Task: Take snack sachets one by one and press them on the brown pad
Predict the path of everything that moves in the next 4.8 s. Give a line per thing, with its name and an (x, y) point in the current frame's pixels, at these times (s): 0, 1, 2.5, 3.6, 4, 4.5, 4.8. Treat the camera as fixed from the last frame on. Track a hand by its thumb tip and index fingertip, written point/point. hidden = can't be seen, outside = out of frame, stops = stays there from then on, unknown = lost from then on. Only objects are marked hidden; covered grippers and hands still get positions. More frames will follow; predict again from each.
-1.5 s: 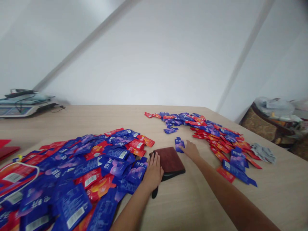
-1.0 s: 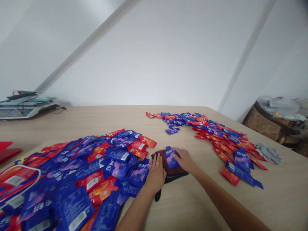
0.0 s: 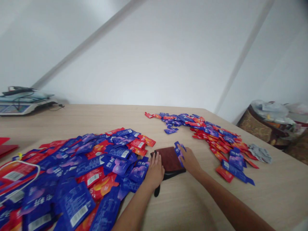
blue snack sachet: (180, 153) (188, 159) (177, 158) (168, 150) (167, 144) (117, 141) (117, 141)
right hand: (180, 155)/(177, 146) (189, 155)/(187, 146) (182, 152)/(175, 140) (167, 160)/(167, 150) (162, 148)/(162, 146) (159, 127)/(158, 124) (164, 134)/(165, 132)

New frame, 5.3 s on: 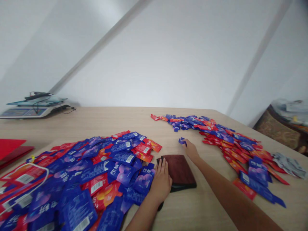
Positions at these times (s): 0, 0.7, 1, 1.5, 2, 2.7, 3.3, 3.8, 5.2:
blue snack sachet: (183, 141) (171, 160) (173, 162) (182, 176) (174, 173) (182, 185) (173, 172) (184, 167) (185, 158)
right hand: (185, 144)/(182, 141) (169, 160)/(168, 152) (172, 162)/(169, 154) (188, 192)/(175, 173) (175, 172)/(173, 162) (180, 203)/(176, 177) (176, 167)/(175, 157) (187, 169)/(183, 160) (182, 155)/(182, 145)

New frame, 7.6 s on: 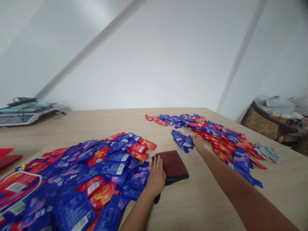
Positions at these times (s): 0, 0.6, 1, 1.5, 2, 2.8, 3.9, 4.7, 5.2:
blue snack sachet: (189, 142) (167, 170) (180, 163) (170, 167) (177, 157) (187, 168) (180, 163) (167, 163) (169, 162)
right hand: (189, 134)/(191, 133) (164, 160)/(163, 153) (176, 158)/(174, 151) (169, 155)/(167, 149) (180, 157)/(178, 150) (173, 169)/(170, 158) (178, 166)/(177, 155) (170, 173)/(166, 162) (172, 165)/(170, 154)

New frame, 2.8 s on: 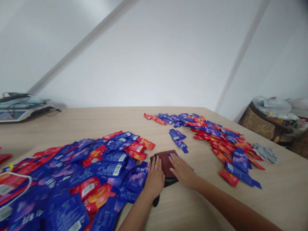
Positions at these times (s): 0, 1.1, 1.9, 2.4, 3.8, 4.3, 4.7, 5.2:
blue snack sachet: (187, 168) (179, 163) (166, 164) (168, 162) hidden hidden hidden hidden
blue snack sachet: (181, 146) (181, 146) (181, 146) (181, 146) (177, 141) (171, 165) (169, 154) (174, 176)
right hand: (172, 169)/(169, 158) (178, 166)/(176, 155) (169, 173)/(165, 162) (171, 166)/(169, 154) (183, 149)/(181, 143) (169, 167)/(168, 161) (164, 160)/(163, 151) (176, 193)/(167, 173)

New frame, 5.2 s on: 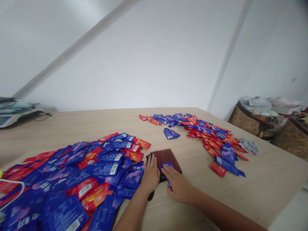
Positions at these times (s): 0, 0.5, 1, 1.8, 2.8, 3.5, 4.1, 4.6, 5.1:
blue snack sachet: (169, 172) (164, 162) (160, 153) (172, 156) (170, 156) (163, 157) (168, 154) (127, 160) (127, 160)
blue snack sachet: (174, 133) (174, 133) (174, 133) (174, 133) (174, 133) (174, 133) (174, 133) (173, 133) (164, 151)

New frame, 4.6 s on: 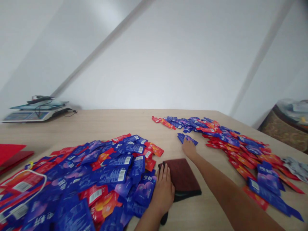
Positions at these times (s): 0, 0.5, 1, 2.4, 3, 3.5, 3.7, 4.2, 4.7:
blue snack sachet: (191, 140) (180, 161) (180, 167) (203, 174) (189, 174) (189, 174) (184, 174) (182, 174) (176, 164)
blue snack sachet: (182, 138) (191, 140) stops
right hand: (182, 144)/(185, 138) (186, 155)/(182, 152) (180, 173)/(178, 164) (207, 178)/(200, 163) (177, 179)/(175, 167) (176, 183)/(174, 170) (183, 189)/(180, 172) (188, 171)/(184, 158) (173, 168)/(174, 158)

